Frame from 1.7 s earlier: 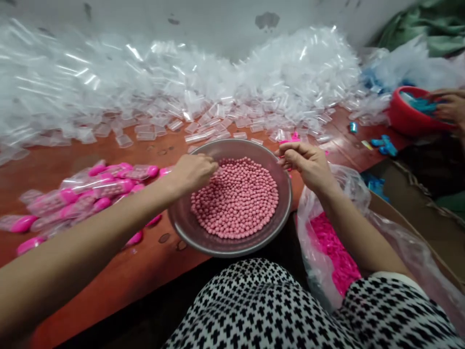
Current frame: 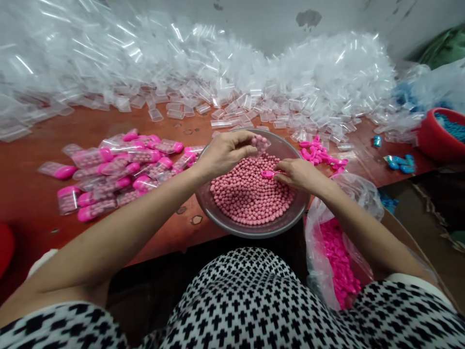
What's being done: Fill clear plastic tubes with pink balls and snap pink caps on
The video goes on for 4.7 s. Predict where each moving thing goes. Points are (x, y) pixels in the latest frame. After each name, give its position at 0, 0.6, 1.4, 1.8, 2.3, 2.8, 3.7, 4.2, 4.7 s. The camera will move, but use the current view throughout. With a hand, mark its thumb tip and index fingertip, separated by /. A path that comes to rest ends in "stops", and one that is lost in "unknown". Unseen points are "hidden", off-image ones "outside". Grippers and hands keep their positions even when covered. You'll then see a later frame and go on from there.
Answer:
clear plastic tube: (260, 143) (250, 155) (253, 164) (253, 167) (250, 167) (250, 171) (249, 169) (236, 157) hidden
pink flip cap: (269, 174) (267, 166) (263, 152) (261, 163) (257, 164) (257, 170) (259, 166) (247, 152) hidden
left hand: (259, 152)/(265, 148) (253, 156)/(253, 151) (257, 170)/(260, 167) (255, 171)/(261, 170) (254, 170)/(260, 167) (255, 175)/(261, 175) (253, 170)/(258, 163) (236, 159)/(242, 153) (202, 129)/(205, 125)
right hand: (273, 176)/(274, 175) (270, 168)/(268, 167) (262, 158)/(267, 153) (262, 163)/(261, 154) (257, 171)/(253, 160) (259, 177)/(252, 170) (257, 161)/(252, 169) (265, 145)/(245, 160) (260, 154)/(258, 158)

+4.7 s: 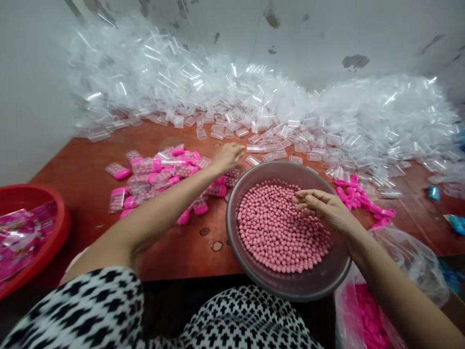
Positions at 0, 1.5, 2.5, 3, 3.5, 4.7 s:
clear plastic tube: hidden (276, 209) (320, 219) (322, 217) (314, 208) (315, 211)
left hand: (242, 153)/(245, 150) (271, 207)/(268, 210) (331, 231)/(317, 219) (332, 223)/(321, 211) (326, 224)/(313, 208) (325, 218)/(313, 205)
right hand: (304, 196)/(297, 196) (314, 193)/(311, 178) (349, 214)/(339, 208) (396, 237)/(384, 232) (313, 235)/(310, 242) (335, 223)/(330, 216)

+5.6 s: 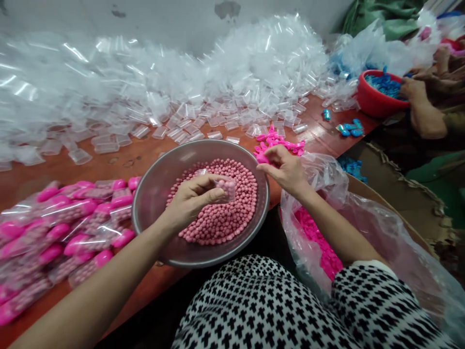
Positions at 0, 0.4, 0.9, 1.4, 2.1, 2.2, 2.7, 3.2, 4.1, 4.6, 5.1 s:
clear plastic tube: (226, 189) (211, 183) (211, 187) (214, 192) (212, 188) (211, 190) (189, 183) hidden hidden hidden hidden
pink flip cap: hidden (226, 186) (218, 183) (220, 188) (222, 183) (221, 185) (197, 175) hidden hidden hidden hidden
left hand: (228, 189)/(229, 183) (212, 187)/(219, 179) (216, 191)/(223, 190) (219, 194)/(227, 191) (216, 191)/(220, 182) (215, 190)/(219, 181) (185, 184)/(196, 177) (133, 167)/(140, 165) unknown
right hand: (256, 164)/(259, 157) (221, 180)/(218, 171) (216, 193)/(217, 183) (218, 198)/(219, 195) (221, 184)/(216, 187) (216, 187)/(215, 190) (192, 173)/(192, 184) (201, 171)/(210, 168) (281, 146)/(276, 146) (293, 149)/(304, 148) (300, 149)/(304, 148)

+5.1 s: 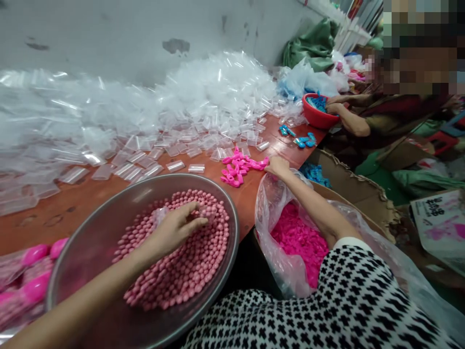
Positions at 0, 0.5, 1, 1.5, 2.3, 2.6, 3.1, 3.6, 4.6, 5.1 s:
clear plastic tube: (204, 212) (197, 212) (195, 215) (190, 215) (180, 215) (180, 215) (185, 220) (157, 216) (72, 230) (34, 236)
pink flip cap: (263, 163) (232, 182) (189, 227) (175, 214) (164, 225) (163, 224) (171, 230) (135, 227) hidden hidden
left hand: (206, 218)/(203, 220) (184, 233)/(190, 219) (176, 238)/(189, 229) (170, 237)/(183, 227) (161, 234)/(174, 225) (154, 239)/(173, 220) (168, 235)/(175, 224) (108, 249)/(126, 229) (121, 177)/(130, 176) (102, 219)/(118, 221)
right hand: (266, 167)/(269, 165) (233, 176)/(234, 169) (191, 234)/(174, 230) (180, 224)/(169, 214) (171, 232)/(158, 222) (186, 231)/(181, 209) (158, 237)/(166, 236) (143, 226)/(150, 225) (164, 211)/(172, 210) (115, 234)/(129, 223)

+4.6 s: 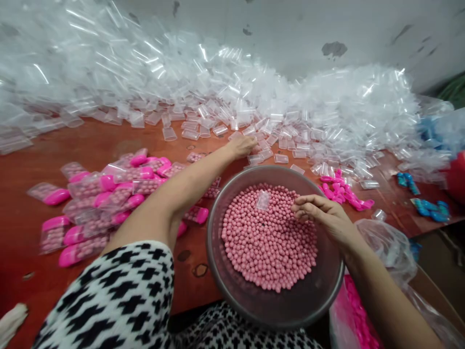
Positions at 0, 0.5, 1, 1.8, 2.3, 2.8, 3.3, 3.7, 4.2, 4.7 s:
clear plastic tube: (215, 167) (196, 156) stops
clear plastic tube: hidden (286, 183) (293, 195) (302, 212) (307, 218) (289, 217) (293, 218) (294, 216) (286, 223) (282, 209)
pink flip cap: hidden hidden hidden (342, 194) (334, 212) (304, 232) (302, 211) (302, 210) (294, 222) (294, 200)
left hand: (251, 146)/(253, 148) (298, 195)/(291, 198) (268, 225)/(262, 232) (337, 240)/(324, 226) (331, 246)/(322, 238) (299, 238)/(297, 230) (312, 248)/(309, 235) (307, 243)/(308, 235) (301, 244)/(306, 241) (310, 234)/(302, 213)
right hand: (302, 205)/(295, 203) (294, 211)/(287, 202) (355, 221)/(346, 212) (345, 201)/(343, 197) (360, 236)/(343, 218) (324, 251)/(303, 237) (315, 244)/(306, 221) (316, 239)/(304, 220) (310, 254)/(301, 243) (327, 254)/(315, 215)

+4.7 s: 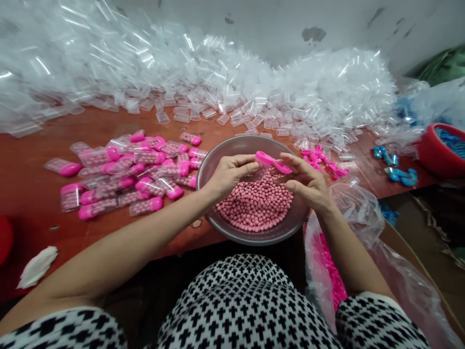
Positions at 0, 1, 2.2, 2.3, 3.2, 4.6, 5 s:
clear plastic tube: hidden hidden hidden (255, 169) hidden (276, 162) (274, 170)
clear plastic tube: (259, 169) (254, 167) (185, 145) stops
pink flip cap: (267, 160) (264, 162) (195, 144) stops
pink flip cap: hidden hidden hidden hidden hidden (290, 171) (275, 169)
left hand: (268, 167)/(268, 161) (250, 165)/(255, 160) (250, 171)/(246, 173) (252, 170)/(252, 171) unknown
right hand: (282, 182)/(276, 158) (280, 159)/(258, 169) (279, 156)/(276, 160) (272, 163)/(270, 162) (346, 173)/(344, 168) (293, 171)/(294, 162) (279, 174)/(280, 172)

